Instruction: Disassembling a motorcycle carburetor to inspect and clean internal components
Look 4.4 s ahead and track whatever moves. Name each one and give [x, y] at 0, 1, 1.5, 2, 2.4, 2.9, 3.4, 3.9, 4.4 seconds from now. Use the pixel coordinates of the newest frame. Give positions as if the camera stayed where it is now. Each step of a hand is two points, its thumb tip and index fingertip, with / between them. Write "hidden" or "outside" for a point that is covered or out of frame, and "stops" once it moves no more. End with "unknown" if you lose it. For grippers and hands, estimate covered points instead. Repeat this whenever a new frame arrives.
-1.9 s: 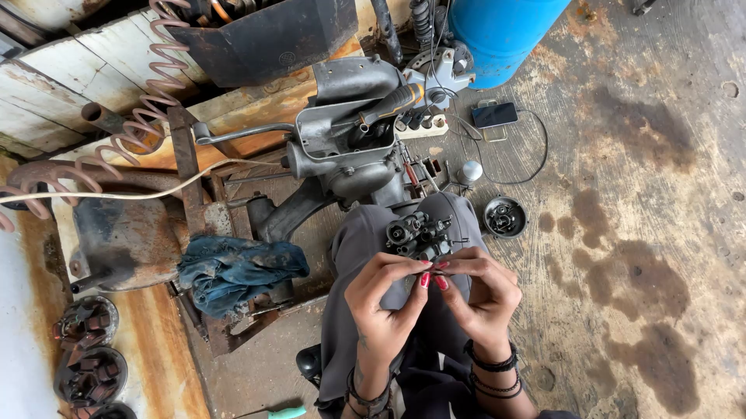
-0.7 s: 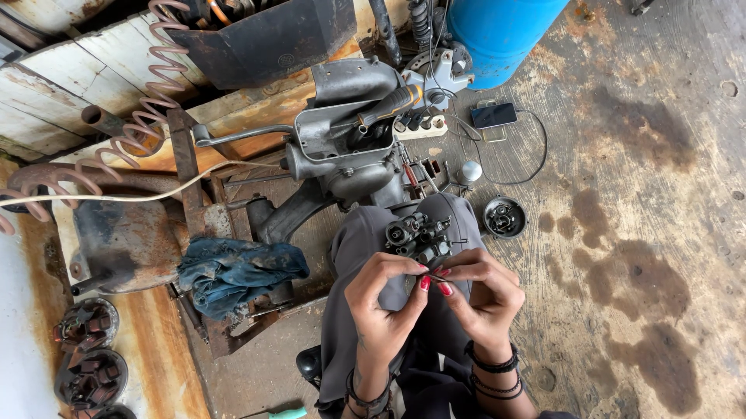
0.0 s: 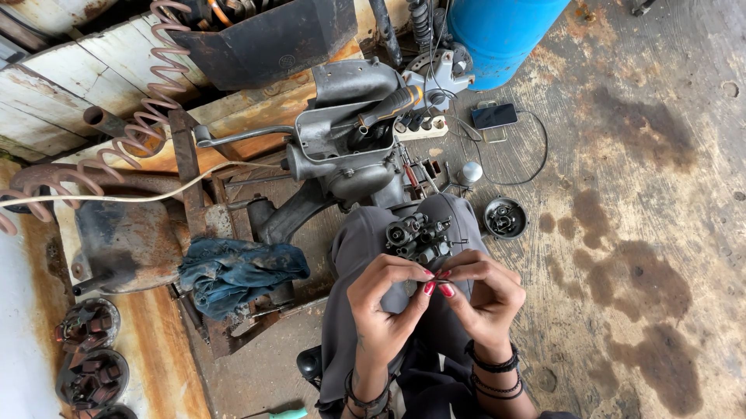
right hand: [441, 283]/[444, 280] [441, 275]/[439, 274] [443, 272]/[442, 273] [444, 277]/[440, 273] [447, 288]/[451, 276] [451, 287]/[457, 270] [458, 291]/[461, 263] [455, 289]/[460, 266] [453, 291]/[460, 270]

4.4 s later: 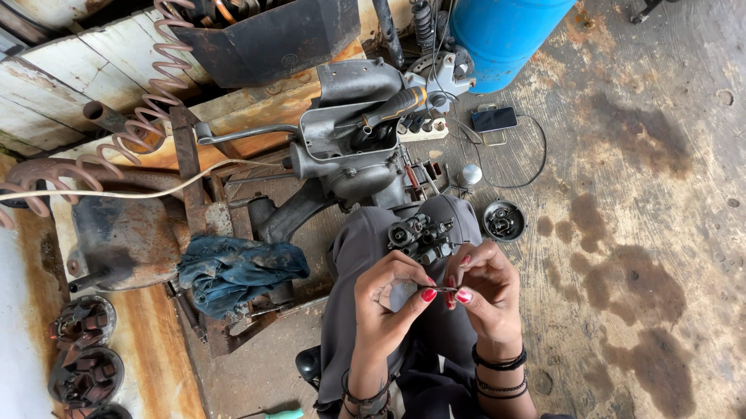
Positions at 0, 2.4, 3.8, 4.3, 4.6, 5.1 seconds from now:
small thin gray-brown carburetor gasket: [445, 289] [424, 278] [428, 285] [426, 304] [427, 308] [426, 312]
left hand: [435, 289]/[432, 285] [277, 291]/[272, 294] [350, 364]/[339, 381] [419, 302]/[415, 304] [430, 312]/[422, 306] [422, 313]/[415, 312]
right hand: [459, 292]/[466, 270] [430, 281]/[429, 279] [435, 285]/[434, 284] [433, 307]/[433, 306] [436, 308]/[436, 308] [433, 317]/[436, 316]

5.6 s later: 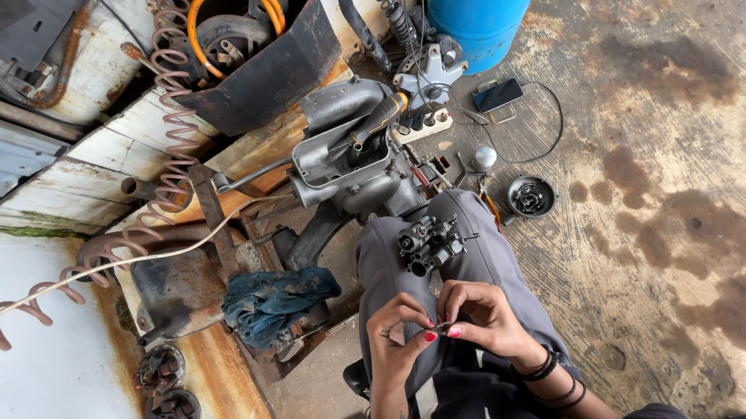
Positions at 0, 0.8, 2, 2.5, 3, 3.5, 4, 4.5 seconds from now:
small thin gray-brown carburetor gasket: [442, 327] [438, 314] [432, 302] [432, 307] [433, 304] [429, 303] [429, 304] [433, 308]
left hand: [437, 330]/[431, 327] [432, 317]/[429, 319] [430, 307]/[424, 299] [427, 308]/[425, 310] [430, 308]/[429, 303] [423, 305]/[422, 303] [423, 305]/[421, 305] [433, 314]/[425, 314]
right hand: [448, 329]/[454, 325] [442, 318]/[446, 307] [438, 304]/[437, 302] [439, 309]/[436, 305] [442, 306]/[440, 302] [440, 304]/[433, 301] [440, 304]/[434, 303] [440, 304]/[439, 302]

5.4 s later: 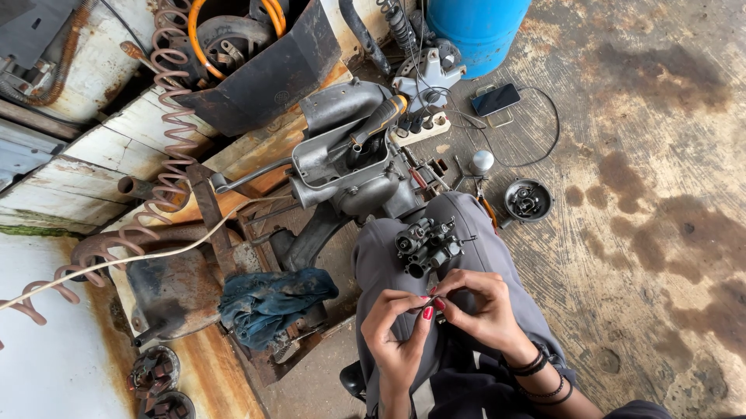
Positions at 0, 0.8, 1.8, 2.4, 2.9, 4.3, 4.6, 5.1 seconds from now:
right hand: [435, 297]/[437, 300] [438, 300]/[436, 303] [440, 312]/[432, 306] stops

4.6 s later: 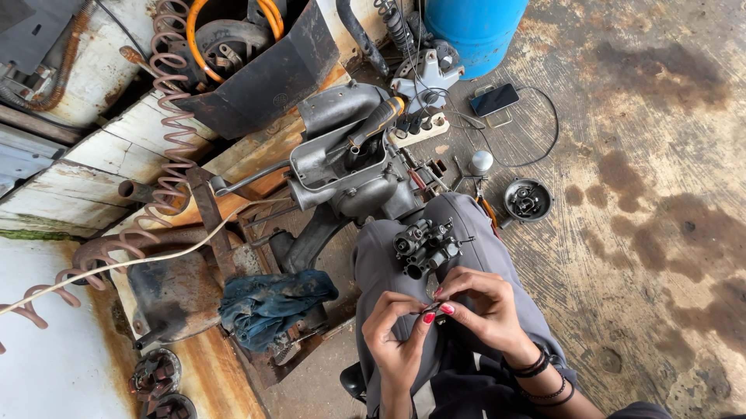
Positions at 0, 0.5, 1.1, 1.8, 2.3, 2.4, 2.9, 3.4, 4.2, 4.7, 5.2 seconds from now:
right hand: [443, 304]/[438, 300] [441, 307]/[436, 306] [432, 314]/[438, 312] [435, 311]/[439, 311] [439, 308]/[440, 309] [439, 307]/[440, 308] [435, 313]/[437, 314] [435, 318]/[436, 314] [437, 313]/[440, 311] [447, 301]/[446, 313] [443, 310]/[443, 310]

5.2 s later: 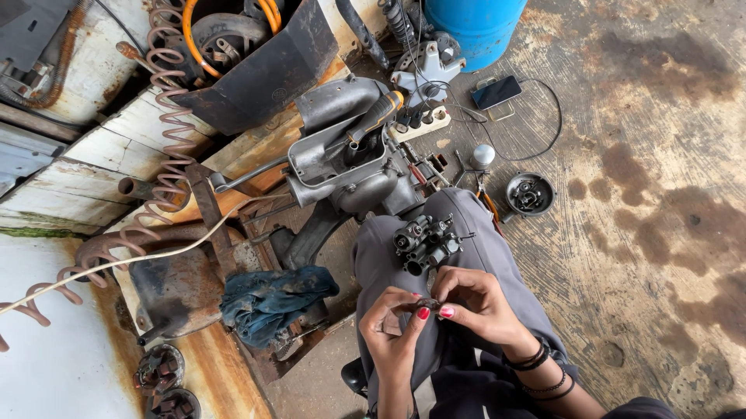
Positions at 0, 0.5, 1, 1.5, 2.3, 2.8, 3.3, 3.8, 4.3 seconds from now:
small thin gray-brown carburetor gasket: [430, 304] [432, 305] [438, 314] [440, 315] [437, 313] [437, 313] [431, 306] stops
left hand: [427, 306]/[421, 300] [425, 308]/[420, 309] [431, 317]/[427, 316] [431, 313]/[427, 317] [431, 312]/[427, 318] [430, 310]/[427, 317] [421, 304]/[421, 309] [429, 304]/[430, 311] [421, 303]/[421, 309]

